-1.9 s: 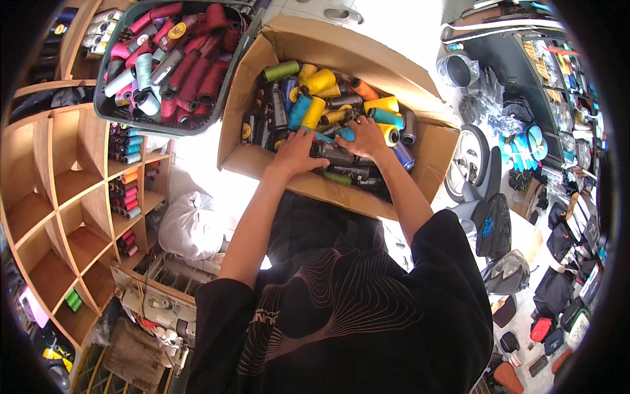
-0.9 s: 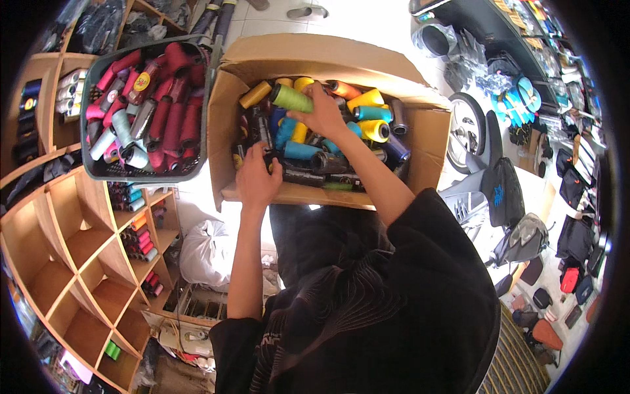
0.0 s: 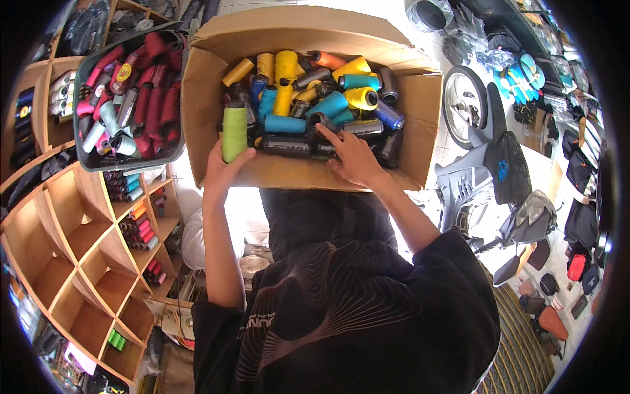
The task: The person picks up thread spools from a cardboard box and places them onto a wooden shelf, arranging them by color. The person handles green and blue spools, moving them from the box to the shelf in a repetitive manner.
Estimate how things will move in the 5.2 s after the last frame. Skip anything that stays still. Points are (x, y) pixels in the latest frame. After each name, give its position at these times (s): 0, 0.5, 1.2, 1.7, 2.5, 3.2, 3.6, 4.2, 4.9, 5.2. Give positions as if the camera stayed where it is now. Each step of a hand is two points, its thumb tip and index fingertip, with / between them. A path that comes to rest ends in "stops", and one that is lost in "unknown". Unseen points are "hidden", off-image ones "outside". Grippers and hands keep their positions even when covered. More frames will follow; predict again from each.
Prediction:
lime green thread spool: (234, 132) (234, 128) (208, 148) (200, 164) (193, 278) (151, 332) (131, 345) (117, 343) (124, 345) (125, 346)
left hand: (251, 149)/(243, 140) (228, 133)/(241, 130) (213, 145)/(220, 135) (209, 156)/(207, 146) (212, 258)/(205, 244) (160, 316)/(151, 316) (138, 334)/(137, 338) (133, 340)/(130, 342) (127, 331)/(128, 338) (130, 334)/(130, 338)
right hand: (333, 164)/(320, 126) (365, 145)/(366, 112) (365, 148)/(354, 126) (286, 132)/(288, 110) (247, 194)/(244, 183) (158, 319)/(153, 312) (130, 334)/(129, 329) (117, 337)/(111, 331) (127, 337)/(119, 331) (111, 325)/(109, 319)

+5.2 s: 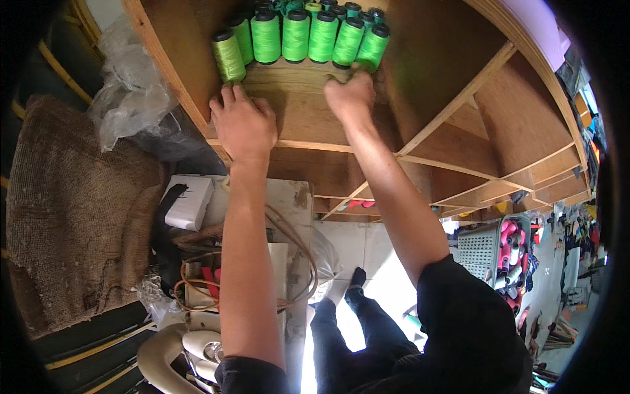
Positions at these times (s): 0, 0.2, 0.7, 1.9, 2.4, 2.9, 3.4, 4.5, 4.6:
thick blue thread spool: (470, 379) (470, 379) (470, 379) (470, 379) (470, 379) (470, 379) (470, 379) (458, 384) (458, 384)
left hand: (254, 101)/(235, 86) (255, 99)/(236, 84) (249, 101)/(233, 83) (450, 348)/(446, 346) (478, 365)/(482, 361) (463, 349)/(471, 349) (472, 351)/(480, 339) (484, 364)/(482, 354) (484, 364)/(483, 354)
right hand: (326, 75)/(338, 79) (339, 75)/(354, 71) (348, 75)/(371, 65) (441, 379)/(444, 377) outside outside outside (450, 384)/(458, 381) (451, 385)/(458, 382)

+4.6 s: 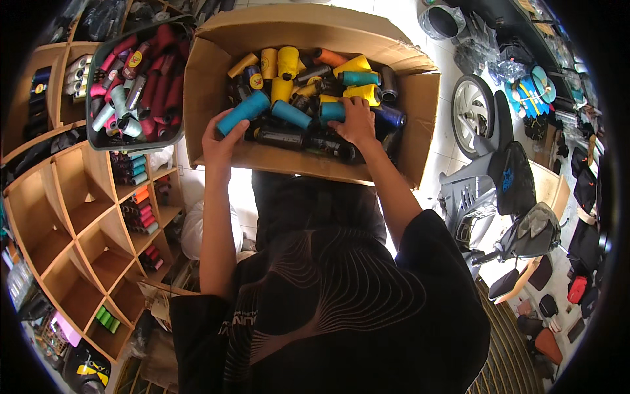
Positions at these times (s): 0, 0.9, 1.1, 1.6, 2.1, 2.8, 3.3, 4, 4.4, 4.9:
slim blue thread spool: (242, 113) (257, 118) (252, 117) (245, 130) (266, 123) (233, 145) (229, 146) (214, 149) (222, 144) (212, 131)
thick blue thread spool: (333, 112) (284, 117) (278, 117) (273, 123) (293, 120) (260, 141) (254, 142) (240, 141) (248, 135) (236, 119)
teal thread spool: (359, 78) (359, 78) (355, 74) (346, 68) (326, 117) (290, 135) (283, 135) (268, 129) (275, 123) (258, 96)
left hand: (240, 121)/(232, 113) (281, 116)/(274, 101) (284, 129)/(263, 104) (271, 127)/(263, 106) (284, 119)/(282, 111) (221, 144)/(250, 119) (221, 143)/(250, 118) (206, 148)/(234, 117) (210, 140)/(239, 114) (184, 125)/(220, 97)
right hand: (330, 124)/(340, 99) (300, 131)/(307, 101) (343, 89)/(351, 75) (340, 77)/(352, 63) (331, 82)/(314, 103) (296, 115)/(288, 112) (325, 101)/(314, 97) (371, 99)/(378, 96) (368, 98)/(376, 95) (366, 98)/(371, 96)

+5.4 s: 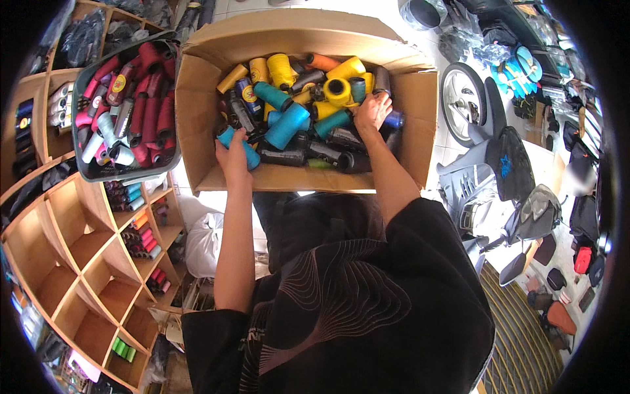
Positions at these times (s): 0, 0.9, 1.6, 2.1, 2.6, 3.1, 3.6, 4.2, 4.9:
slim blue thread spool: (239, 148) hidden (253, 139) (253, 139) (253, 139) (253, 139) (253, 139) hidden hidden
teal thread spool: (273, 96) (278, 94) (271, 147) (255, 200) (223, 185) (257, 198) (218, 255) (191, 340) (185, 345)
grayish teal thread spool: (357, 91) (351, 116) (298, 143) (280, 196) (248, 176) (282, 187) (228, 240) (188, 334) (176, 339)
teal thread spool: (333, 123) (333, 123) (331, 123) (329, 122) (381, 117) (304, 172) (234, 228) (180, 339) (165, 339)
left hand: (241, 129)/(235, 129) (281, 94)/(274, 85) (300, 159)/(285, 137) (281, 214)/(271, 189) (251, 194)/(239, 168) (270, 196)/(269, 177) (214, 262)/(219, 233) (193, 346)/(184, 329) (178, 347)/(178, 336)
right hand: (350, 102)/(369, 99) (357, 104)/(358, 103) (332, 116)/(340, 102) (329, 132)/(341, 112) (378, 107)/(369, 105) (303, 155)/(285, 147) (228, 209)/(218, 195) (170, 330)/(169, 317) (160, 334)/(164, 328)

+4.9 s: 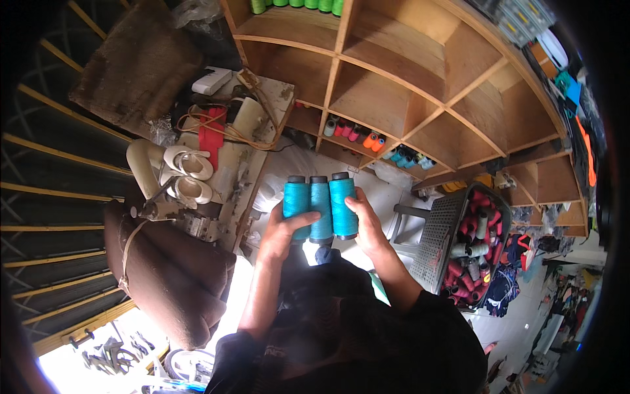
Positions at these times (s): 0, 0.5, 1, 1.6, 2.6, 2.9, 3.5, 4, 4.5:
teal thread spool: (296, 207) (261, 106) (254, 57) (265, 0) (247, 5) (249, 3) (266, 3) (284, 2) outside
grayish teal thread spool: (320, 209) (292, 110) (276, 58) (281, 0) outside outside outside (260, 2) (257, 4)
teal thread spool: (344, 206) (319, 107) (300, 56) outside outside outside (271, 2) stops
left hand: (317, 215)/(311, 199) (285, 115)/(281, 101) (274, 57)/(269, 53) (285, 7)/(272, 1) (264, 8)/(247, 7) (265, 5)/(249, 5) (276, 11)/(261, 5) (283, 14)/outside (268, 12)/(256, 8)
right hand: (348, 195)/(338, 190) (324, 95)/(315, 87) (302, 50)/(297, 47) outside (274, 7)/outside (277, 10)/(288, 2) (253, 15)/(267, 5) outside outside

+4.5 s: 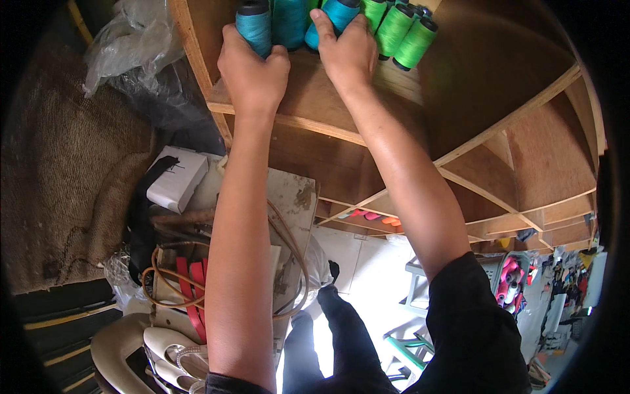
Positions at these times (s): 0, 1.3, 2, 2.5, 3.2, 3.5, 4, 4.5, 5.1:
slim blue thread spool: hidden hidden hidden hidden hidden hidden outside (449, 390) (437, 379)
teal thread spool: (332, 21) hidden (321, 29) (321, 29) (321, 29) hidden hidden hidden hidden
grayish teal thread spool: (253, 28) (302, 18) (355, 22) (355, 34) (355, 34) hidden hidden hidden hidden
left hand: (276, 48)/(252, 36) (308, 49)/(279, 22) (282, 56)/(265, 34) (289, 57)/(275, 38) (385, 310)/(383, 301) (389, 374)/(394, 368) (465, 387)/(470, 384) (443, 387)/(450, 383) (429, 381)/(441, 368)
right hand: (313, 19)/(346, 27) (302, 27)/(323, 21) (340, 30)/(369, 33) (377, 53)/(407, 49) unknown

